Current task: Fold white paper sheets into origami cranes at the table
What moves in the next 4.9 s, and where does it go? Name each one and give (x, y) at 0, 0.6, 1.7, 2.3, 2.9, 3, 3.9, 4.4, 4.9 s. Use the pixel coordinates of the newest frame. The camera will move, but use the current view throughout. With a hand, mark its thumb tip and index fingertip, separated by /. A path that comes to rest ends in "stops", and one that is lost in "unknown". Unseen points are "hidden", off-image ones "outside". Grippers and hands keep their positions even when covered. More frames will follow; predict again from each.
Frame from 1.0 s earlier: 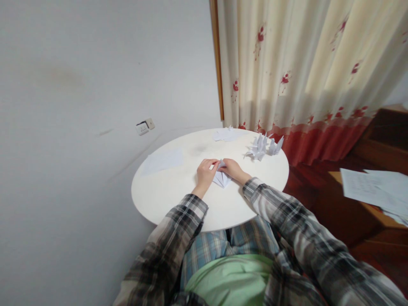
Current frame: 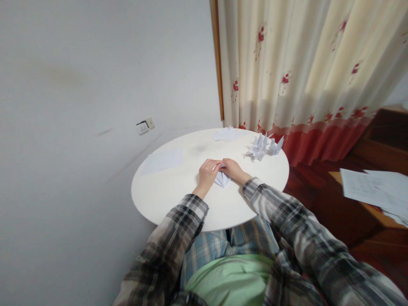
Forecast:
left hand: (221, 165)/(223, 164) (219, 163)/(220, 163) (215, 170)/(215, 165) (215, 170)/(213, 164) (218, 170)/(218, 169) (218, 169)/(218, 168) (215, 171)/(216, 173) stops

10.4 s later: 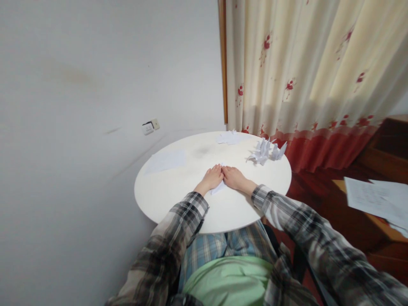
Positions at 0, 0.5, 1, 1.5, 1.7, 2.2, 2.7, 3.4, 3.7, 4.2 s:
right hand: (224, 176)/(221, 171) (222, 170)/(220, 167) (221, 169)/(219, 166) (223, 166)/(222, 165) (222, 168)/(220, 167) (224, 167)/(223, 168) (226, 166)/(226, 165) (219, 171)/(221, 165) (219, 175)/(221, 162) (221, 169)/(222, 165)

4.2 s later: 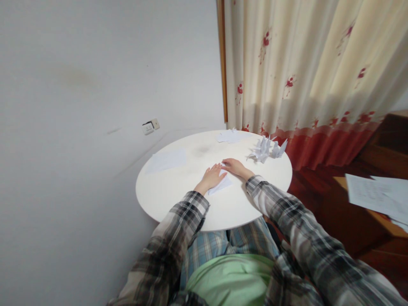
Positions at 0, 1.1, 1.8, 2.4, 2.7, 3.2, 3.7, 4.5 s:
right hand: (221, 167)/(221, 163) (226, 164)/(226, 162) (222, 171)/(221, 162) (223, 167)/(222, 162) (225, 166)/(224, 162) (227, 164)/(225, 161) (227, 163)/(226, 162) (228, 162)/(231, 160)

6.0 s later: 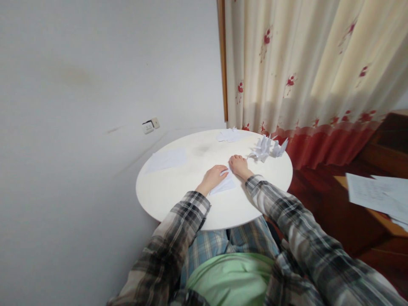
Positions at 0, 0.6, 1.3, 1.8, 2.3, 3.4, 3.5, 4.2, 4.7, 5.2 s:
partly folded white origami paper: (225, 179) (225, 179) (217, 173) (213, 171) (211, 170) (217, 166) (218, 167) (212, 154) (218, 154) (218, 156)
left hand: (228, 172)/(229, 170) (234, 180)/(229, 167) (225, 175)/(225, 166) (220, 171)/(223, 168) (215, 168)/(218, 164) (224, 169)/(219, 160) (228, 174)/(221, 159) (207, 160)/(209, 158) (212, 159)/(213, 158) (212, 159)/(212, 155)
right hand: (230, 161)/(232, 161) (228, 162)/(232, 161) (232, 161)/(233, 160) (229, 161)/(232, 161) (226, 166)/(221, 163) (232, 162)/(228, 161) (232, 162)/(228, 161) (230, 158)/(230, 152) (225, 158)/(224, 155) (224, 162)/(226, 165)

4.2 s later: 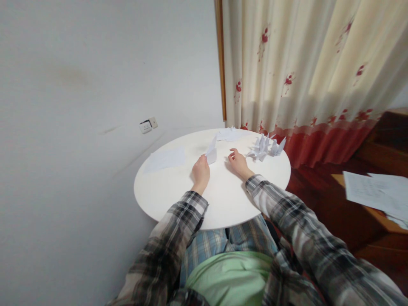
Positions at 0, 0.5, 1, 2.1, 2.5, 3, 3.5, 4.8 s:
partly folded white origami paper: (211, 153) (217, 153) (217, 155) (218, 158) (218, 158) (222, 167) stops
left hand: (205, 159)/(207, 157) (210, 158)/(211, 157) (211, 158)/(210, 154) (213, 161)/(209, 151) (213, 164)/(211, 154) (217, 167)/(215, 157) (214, 165)/(215, 161) (226, 174)/(226, 164)
right hand: (229, 157)/(229, 150) (223, 157)/(222, 153) (223, 161)/(224, 164) (223, 162)/(222, 163) (223, 159)/(222, 160) (224, 162)/(224, 157) (225, 162)/(225, 157) (226, 163)/(223, 162)

